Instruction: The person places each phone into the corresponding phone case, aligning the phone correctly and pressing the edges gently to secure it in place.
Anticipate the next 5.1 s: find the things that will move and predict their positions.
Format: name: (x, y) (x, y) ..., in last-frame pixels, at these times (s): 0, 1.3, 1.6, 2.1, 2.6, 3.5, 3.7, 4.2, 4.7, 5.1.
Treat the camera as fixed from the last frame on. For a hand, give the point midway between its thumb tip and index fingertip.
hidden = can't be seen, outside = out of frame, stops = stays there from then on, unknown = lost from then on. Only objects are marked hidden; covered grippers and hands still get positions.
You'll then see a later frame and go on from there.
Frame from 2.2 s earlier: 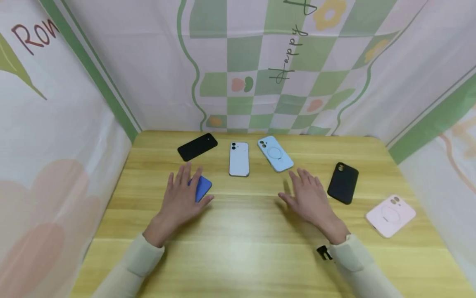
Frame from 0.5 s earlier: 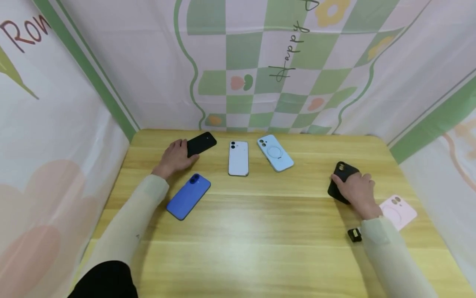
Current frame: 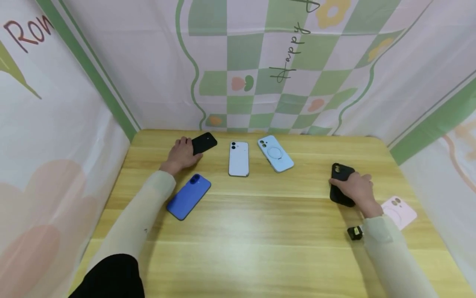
black phone: (199, 146) (197, 148) (197, 149) (196, 148) (200, 147) (231, 163) (235, 169) (243, 179) (247, 184) (243, 186)
black phone case: (342, 185) (341, 181) (340, 180) (341, 178) (339, 172) (313, 160) (307, 159) (289, 165) (271, 169) (262, 173)
left hand: (205, 146) (204, 148) (205, 147) (204, 142) (210, 145) (240, 159) (244, 164) (253, 171) (255, 175) (251, 169)
right hand: (353, 181) (355, 177) (354, 174) (353, 171) (349, 166) (322, 155) (316, 154) (297, 159) (280, 162) (272, 164)

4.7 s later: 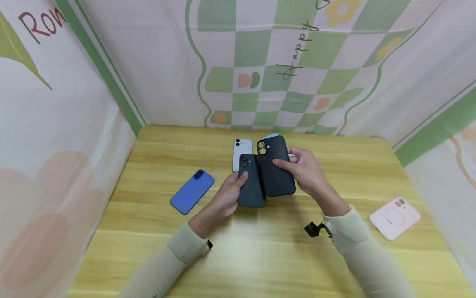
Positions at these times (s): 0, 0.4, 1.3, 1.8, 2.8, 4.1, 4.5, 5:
black phone: (251, 180) (247, 182) (241, 168) hidden hidden hidden hidden hidden
black phone case: (276, 166) (267, 170) (253, 178) (251, 180) (253, 187) stops
right hand: (284, 160) (276, 162) (264, 169) (264, 172) (270, 157) (269, 163) stops

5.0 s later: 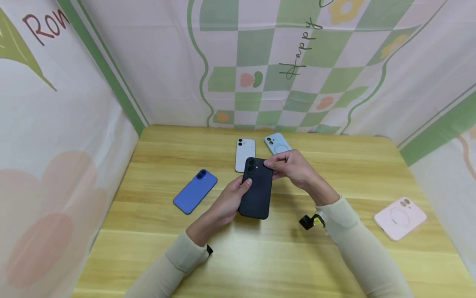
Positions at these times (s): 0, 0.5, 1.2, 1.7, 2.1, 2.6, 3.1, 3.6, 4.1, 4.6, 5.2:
black phone case: (256, 188) (258, 193) (252, 184) (252, 181) (252, 184) (252, 189) (249, 182) (251, 190) (254, 199) (248, 189) (249, 189)
left hand: (264, 177) (264, 182) (257, 177) (256, 174) (257, 174) (260, 175) (255, 170) (257, 176) (260, 186) (253, 177) (252, 176)
right hand: (274, 165) (275, 168) (270, 176) (270, 181) (270, 183) (270, 187) (273, 186) (274, 193) (274, 198) (277, 187) (280, 184)

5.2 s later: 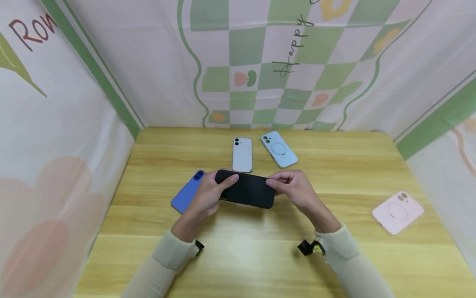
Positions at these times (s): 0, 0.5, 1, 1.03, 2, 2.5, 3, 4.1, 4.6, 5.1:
black phone case: (245, 189) (245, 187) (241, 183) (240, 183) (238, 181) (241, 182) (242, 183) (246, 191) (245, 181) (245, 176)
left hand: (248, 176) (247, 175) (242, 172) (242, 172) (239, 171) (244, 177) (245, 178) (250, 185) (246, 177) (252, 180)
right hand: (276, 183) (276, 180) (274, 184) (274, 185) (268, 195) (271, 192) (273, 194) (278, 193) (274, 186) (273, 185)

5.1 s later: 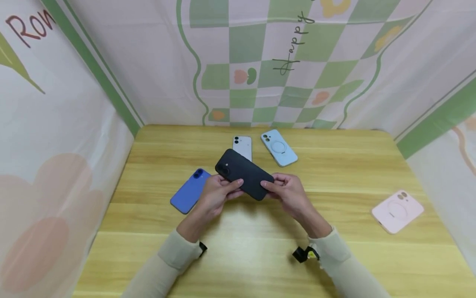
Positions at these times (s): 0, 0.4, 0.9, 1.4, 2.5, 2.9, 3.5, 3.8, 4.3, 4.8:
black phone case: (245, 175) (250, 188) (248, 208) (244, 213) stops
left hand: (251, 178) (255, 190) (253, 207) (251, 211) (244, 209) (245, 208) (242, 205) (238, 200) (212, 179) (203, 187)
right hand: (272, 184) (269, 189) (265, 207) (264, 215) (263, 214) (263, 215) (264, 215) (266, 209) (286, 172) (290, 153)

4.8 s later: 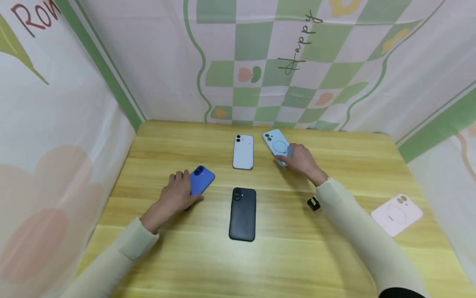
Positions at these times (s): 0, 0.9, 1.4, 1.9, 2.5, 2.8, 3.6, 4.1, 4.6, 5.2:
blue phone: (196, 185) (195, 184) (195, 185) (194, 185) (201, 176) (204, 171) (237, 173) (244, 179) (248, 202) (252, 206)
light blue phone case: (280, 147) (282, 147) (282, 147) (281, 148) (280, 151) (276, 154) (270, 163) (263, 168) (256, 172) (252, 176)
left hand: (204, 184) (201, 188) (202, 186) (203, 184) (209, 169) (212, 161) (243, 162) (251, 161) (252, 160) (256, 165)
right hand: (292, 153) (294, 149) (295, 147) (293, 148) (288, 150) (284, 153) (277, 159) (271, 161) (265, 166) (263, 169)

